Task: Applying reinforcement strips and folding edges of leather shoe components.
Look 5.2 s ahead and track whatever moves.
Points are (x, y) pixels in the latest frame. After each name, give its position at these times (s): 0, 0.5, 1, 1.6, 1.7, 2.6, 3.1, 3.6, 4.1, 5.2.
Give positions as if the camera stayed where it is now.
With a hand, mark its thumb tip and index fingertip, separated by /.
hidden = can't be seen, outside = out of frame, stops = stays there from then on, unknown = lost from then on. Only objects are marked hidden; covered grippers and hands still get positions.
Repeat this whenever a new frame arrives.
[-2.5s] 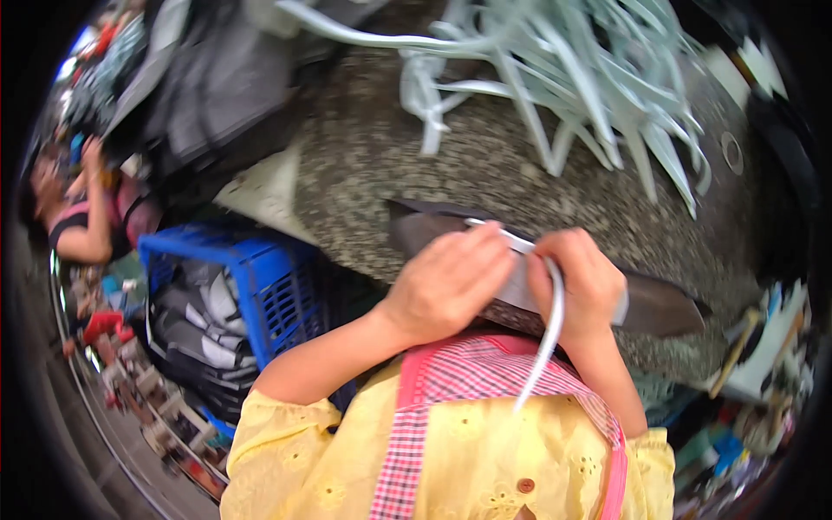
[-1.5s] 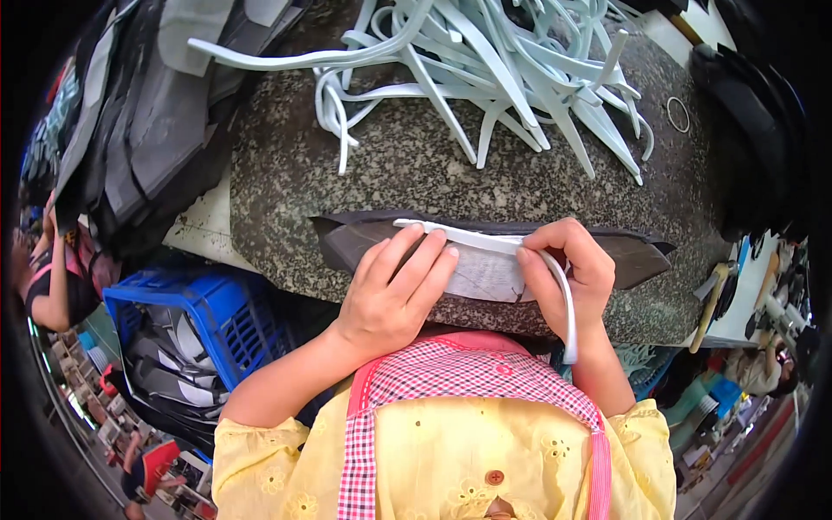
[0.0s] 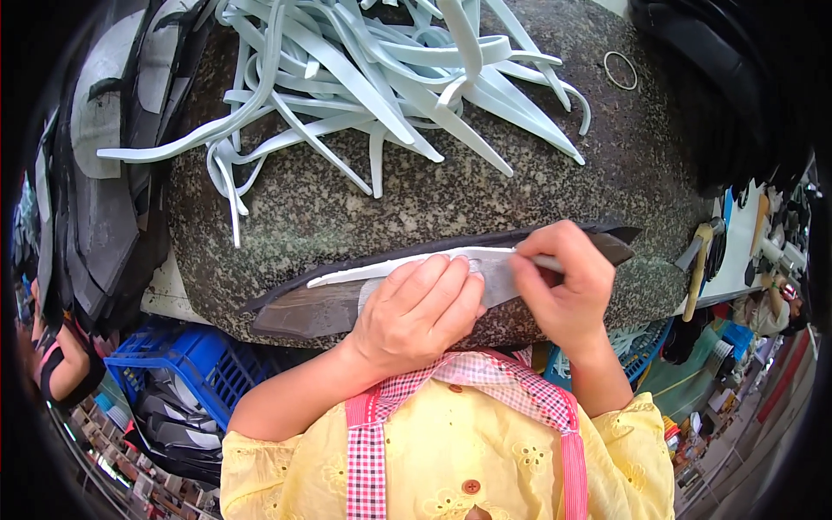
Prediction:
pale blue reinforcement strip: (442, 257) (435, 258) (431, 253) (437, 249) (438, 249) (527, 220) (503, 255) (483, 284) (438, 272) hidden
black leather shoe piece with grey lining: (468, 276) (457, 276) (447, 275) (451, 271) (452, 271) (510, 287) (481, 416) (492, 280) (456, 267) (503, 236)
left hand: (466, 304)/(476, 275) (463, 294)/(489, 247) (462, 294)/(509, 246) (463, 293)/(515, 241) (462, 292)/(514, 241) (488, 253)/(477, 246) (550, 381)/(431, 398) (441, 220)/(452, 177) (437, 253)/(437, 211) (544, 283)/(543, 257)
right hand: (511, 257)/(522, 253) (517, 247)/(529, 241) (534, 227)/(542, 219) (547, 219)/(560, 202) (542, 222)/(557, 206) (605, 231)/(622, 204) (542, 363)/(567, 336) (499, 329)/(496, 307) (461, 327)/(462, 310) (577, 250)/(577, 238)

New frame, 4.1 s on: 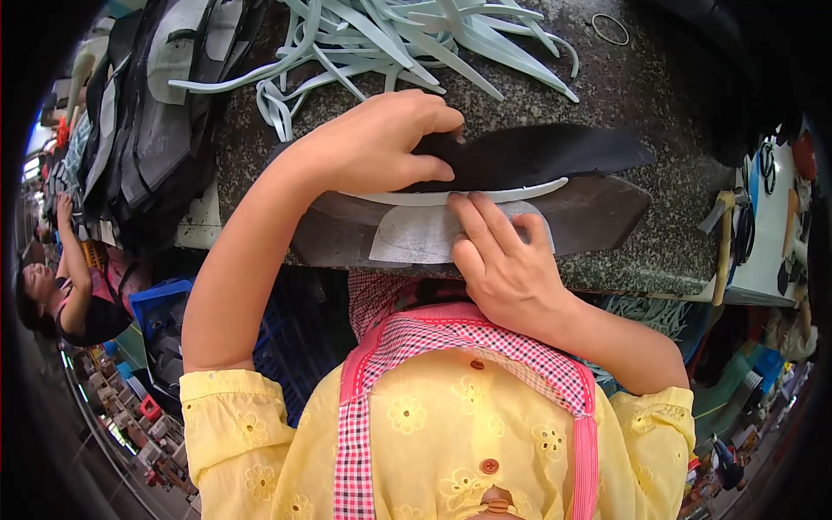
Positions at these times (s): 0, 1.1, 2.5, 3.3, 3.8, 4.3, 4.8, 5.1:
pale blue reinforcement strip: (445, 199) hidden hidden hidden hidden hidden (424, 162) (410, 189)
black leather shoe piece with grey lining: (462, 195) (517, 191) (486, 218) (480, 218) (481, 220) (471, 216) (473, 205) (496, 199)
left hand: (441, 174)/(443, 139) (553, 228)/(550, 199) (538, 228)/(542, 216) (543, 240)/(547, 227) (541, 249)/(550, 219) (514, 257)/(526, 225) (380, 187)/(371, 50) (387, 207)/(389, 82)
right hand: (468, 265)/(470, 246) (593, 211)/(592, 200) (578, 225)/(579, 196) (612, 193)/(607, 196) (599, 194)/(619, 192) (618, 227)/(618, 191) (488, 269)/(484, 191) (521, 263)/(521, 208)

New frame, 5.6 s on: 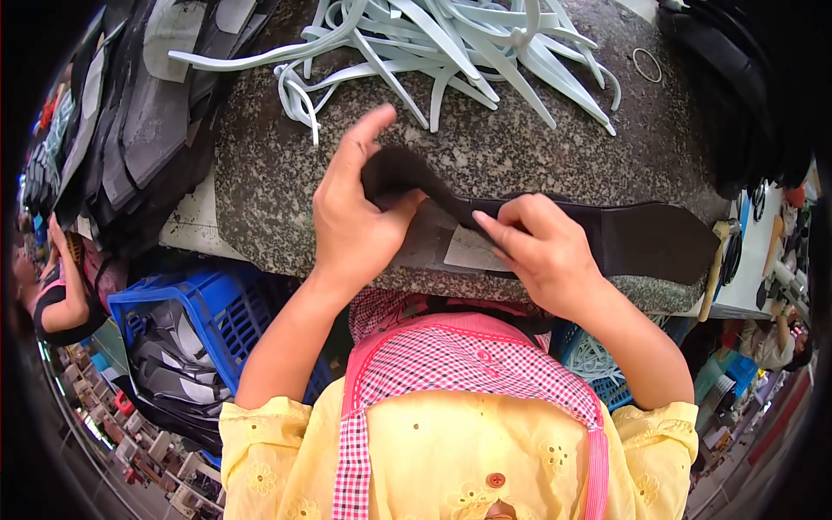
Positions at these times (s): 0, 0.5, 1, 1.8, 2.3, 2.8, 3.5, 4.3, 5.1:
black leather shoe piece with grey lining: (520, 234) (512, 232) (519, 237) (485, 173) (475, 174) (473, 167) (511, 194) (498, 224) (526, 221)
left hand: (411, 197)/(393, 125) (395, 217)/(413, 187) (370, 238)/(401, 217) (356, 175)/(334, 159) (348, 169)/(340, 160) (323, 158)/(325, 152) (339, 187)/(361, 169) (472, 293)/(473, 233) (514, 233)/(499, 232)
right hand: (504, 248)/(481, 213) (503, 262)/(475, 214) (482, 268)/(449, 224) (386, 164)/(390, 176) (372, 176)/(379, 176) (388, 173)/(392, 176) (407, 273)/(383, 204) (525, 286)/(514, 233) (554, 257)/(557, 229)

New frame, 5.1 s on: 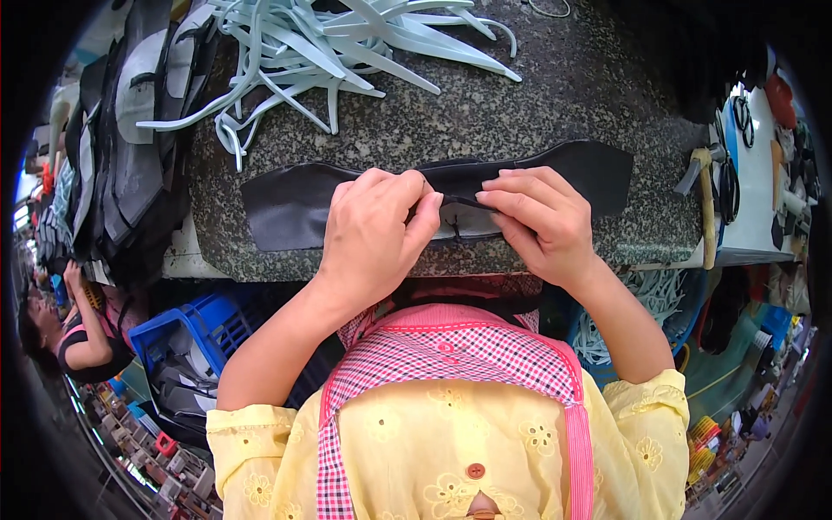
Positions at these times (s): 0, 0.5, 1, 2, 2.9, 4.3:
black leather shoe piece with grey lining: (449, 192) (442, 203) (428, 216) (426, 222) (449, 346) hidden
left hand: (435, 207)/(420, 209) (439, 243)/(431, 234) (454, 269)/(466, 231) (435, 269)/(458, 233) (460, 399)/(401, 339) (86, 156)/(70, 171)
right hand: (495, 224)/(485, 193) (488, 263)/(464, 223) (502, 265)/(492, 216) (505, 257)/(499, 194) (481, 318)/(525, 287) unknown

